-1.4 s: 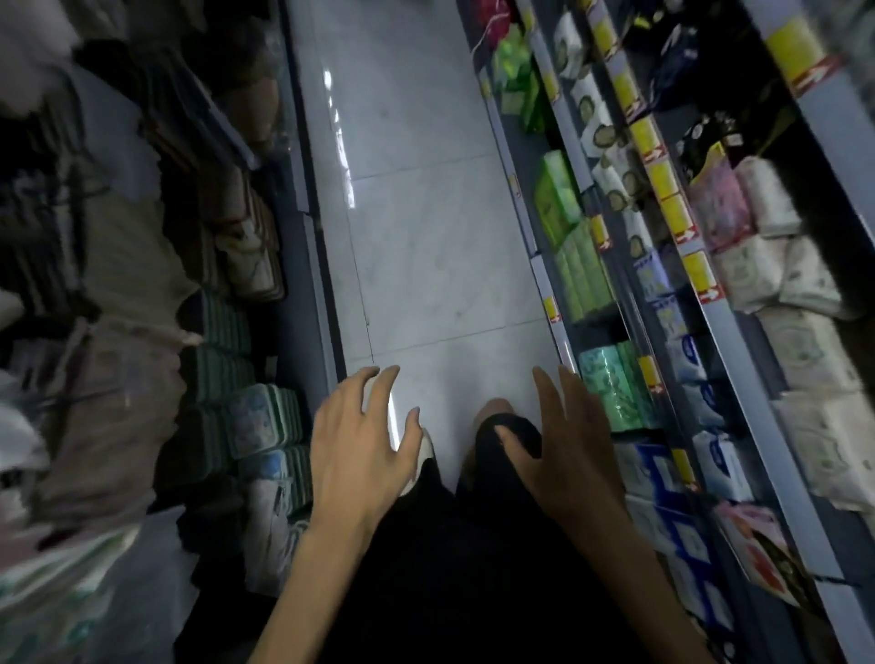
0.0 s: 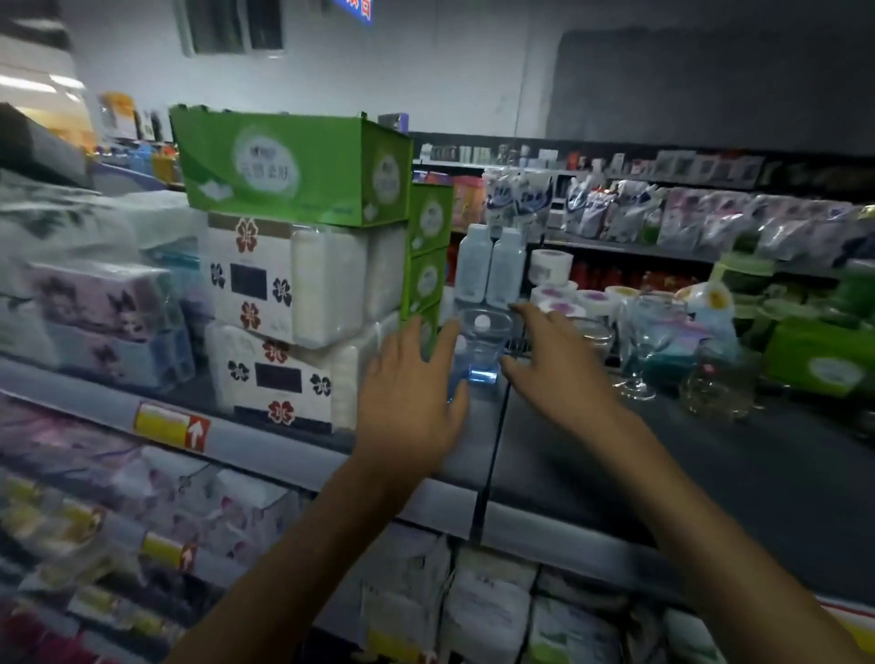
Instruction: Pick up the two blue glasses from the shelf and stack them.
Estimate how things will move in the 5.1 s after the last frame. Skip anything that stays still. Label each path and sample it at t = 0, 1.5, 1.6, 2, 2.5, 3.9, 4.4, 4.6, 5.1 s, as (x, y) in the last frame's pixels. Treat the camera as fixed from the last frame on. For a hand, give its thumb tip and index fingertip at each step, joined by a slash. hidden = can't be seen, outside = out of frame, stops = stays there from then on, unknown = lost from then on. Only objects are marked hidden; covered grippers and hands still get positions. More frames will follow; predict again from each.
blue glass tumbler: (481, 345) outside outside hidden hidden hidden hidden hidden hidden
right hand: (500, 358)/(509, 306) outside outside unknown

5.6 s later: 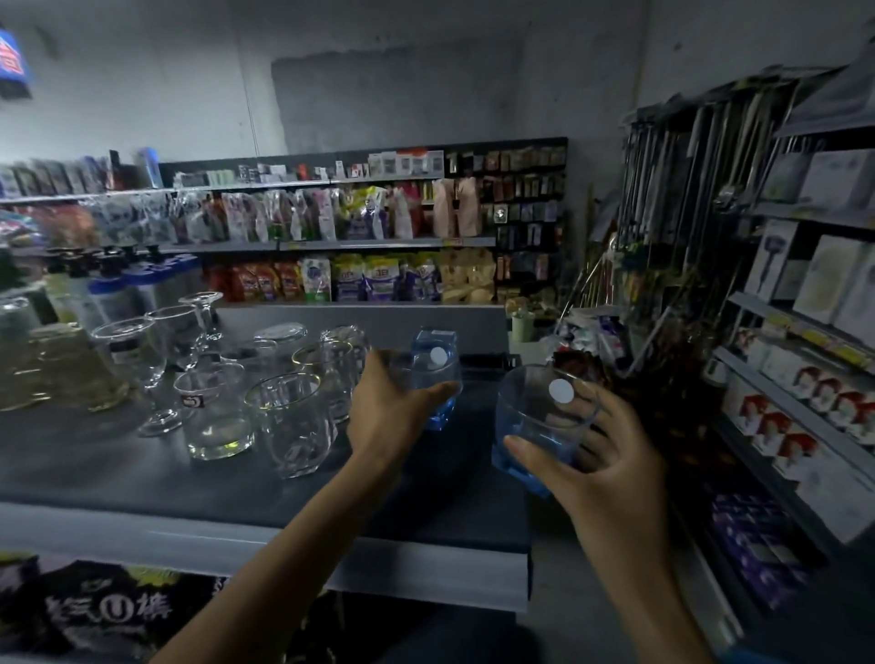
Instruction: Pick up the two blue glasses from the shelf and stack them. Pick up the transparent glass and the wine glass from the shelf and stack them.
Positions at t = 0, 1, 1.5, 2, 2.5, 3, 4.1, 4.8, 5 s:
blue glass tumbler: (429, 385) (417, 368) (417, 368) (417, 368) hidden hidden hidden hidden hidden
blue glass tumbler: (541, 427) (426, 441) (398, 420) (374, 445) hidden hidden hidden hidden hidden
left hand: (458, 385)/(408, 362) (451, 460)/(410, 397) (423, 429)/(378, 381) (340, 487)/(308, 419) outside unknown
right hand: (511, 451)/(562, 383) (416, 485)/(450, 404) (401, 461)/(423, 392) (429, 477)/(470, 402) outside outside outside outside outside

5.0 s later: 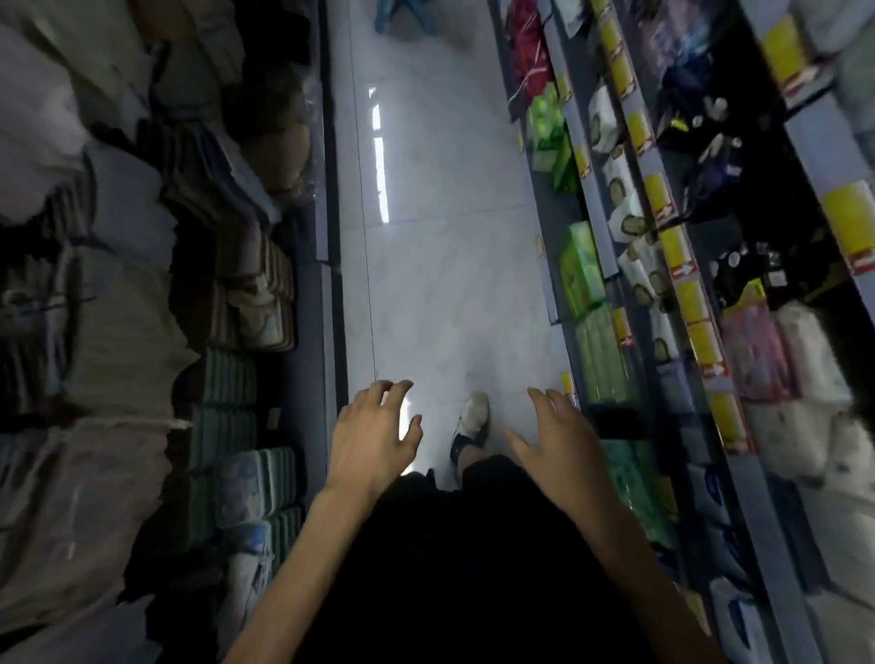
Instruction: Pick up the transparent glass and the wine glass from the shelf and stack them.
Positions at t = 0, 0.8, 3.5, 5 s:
left hand: (416, 418)/(405, 385) outside (807, 91)/(785, 150) unknown
right hand: (510, 434)/(534, 400) outside outside unknown

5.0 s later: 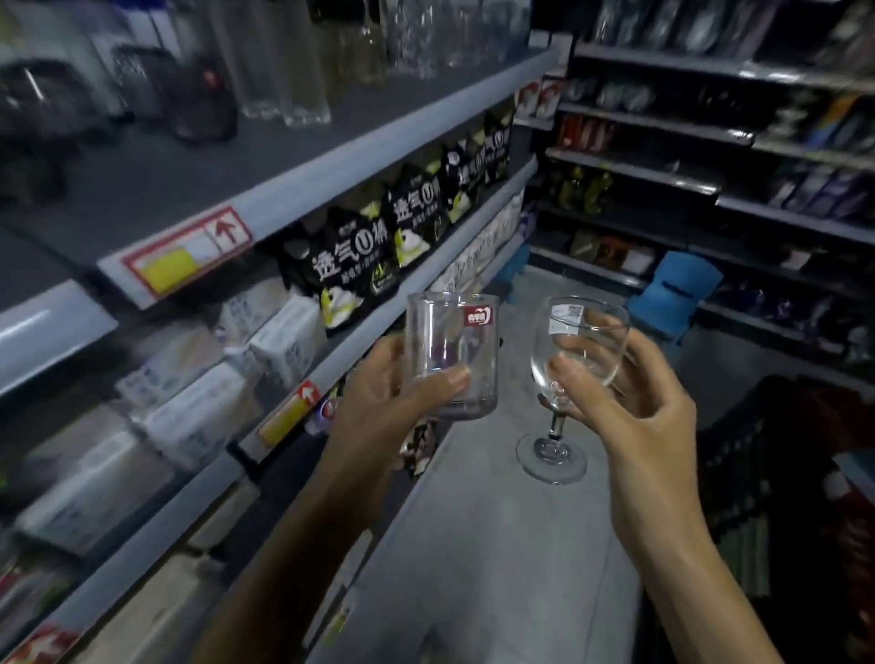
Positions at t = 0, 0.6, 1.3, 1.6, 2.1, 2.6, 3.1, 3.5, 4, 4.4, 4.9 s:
clear glass with red label: (453, 355) (506, 130) (519, 42) (507, 25) (500, 36) (504, 35) (523, 6) stops
clear wine glass: (571, 370) (570, 137) (564, 53) (553, 36) (554, 25) (559, 22) outside outside outside outside outside
left hand: (460, 377)/(444, 335) (520, 138)/(506, 126) (539, 47)/(510, 45) (530, 31)/(497, 24) (515, 40)/(485, 38) (525, 34)/(480, 39) (540, 27)/(521, 15) (522, 13)/outside (472, 27)/(454, 2) (467, 24)/(449, 8) (468, 38)/(458, 14)
right hand: (564, 369)/(584, 320) (561, 136)/(569, 113) (561, 51)/(557, 38) (551, 38)/(545, 25) (550, 30)/(538, 20) (554, 29)/(539, 16) (564, 16)/outside outside (475, 0)/outside outside (500, 11)/outside

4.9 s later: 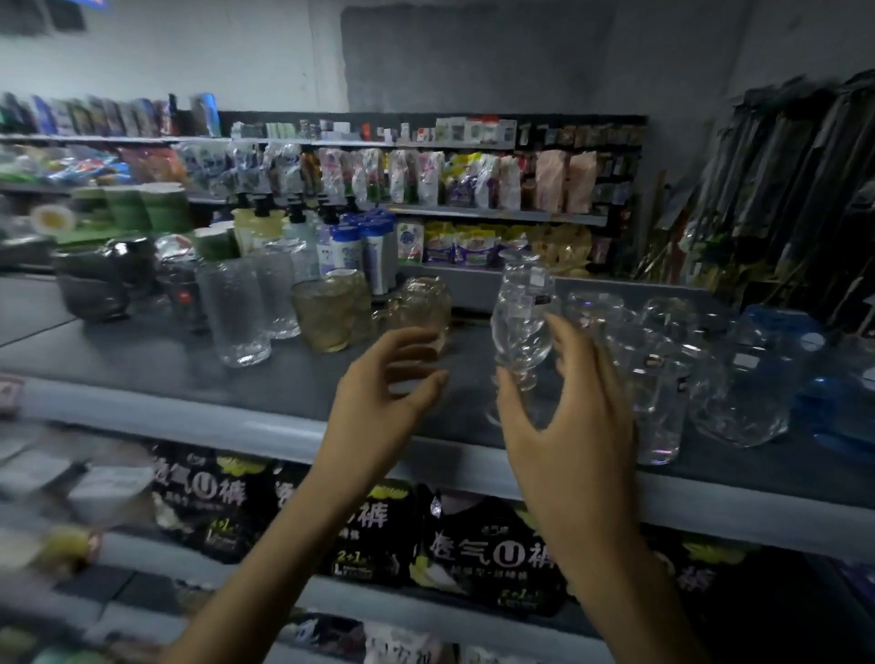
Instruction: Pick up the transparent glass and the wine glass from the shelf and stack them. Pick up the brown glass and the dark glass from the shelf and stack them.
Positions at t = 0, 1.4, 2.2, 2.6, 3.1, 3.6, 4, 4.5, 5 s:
left hand: (444, 377)/(439, 339) outside outside outside outside outside outside outside outside
right hand: (503, 372)/(546, 311) outside outside outside outside outside outside outside outside

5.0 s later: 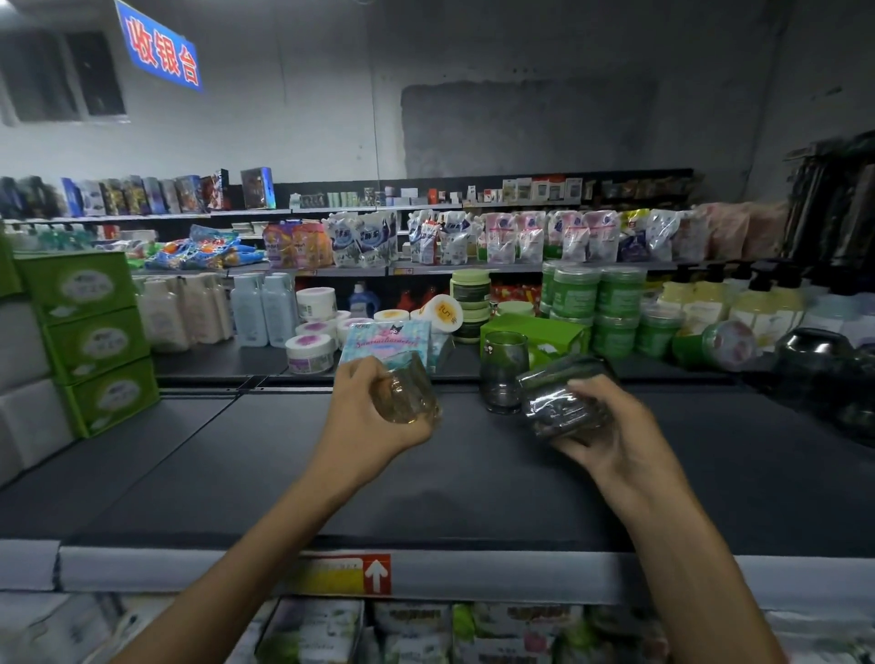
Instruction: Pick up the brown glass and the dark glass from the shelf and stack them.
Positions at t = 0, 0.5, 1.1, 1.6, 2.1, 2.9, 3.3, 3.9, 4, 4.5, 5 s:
brown glass mug: (405, 392) (529, 476) outside outside outside outside outside outside stops
dark grey glass mug: (563, 398) (697, 508) outside hidden outside outside outside outside outside outside outside
left hand: (432, 429)/(400, 389) (577, 559)/(542, 481) outside outside outside outside outside outside outside outside outside
right hand: (565, 388)/(563, 381) (757, 523)/(687, 469) outside unknown

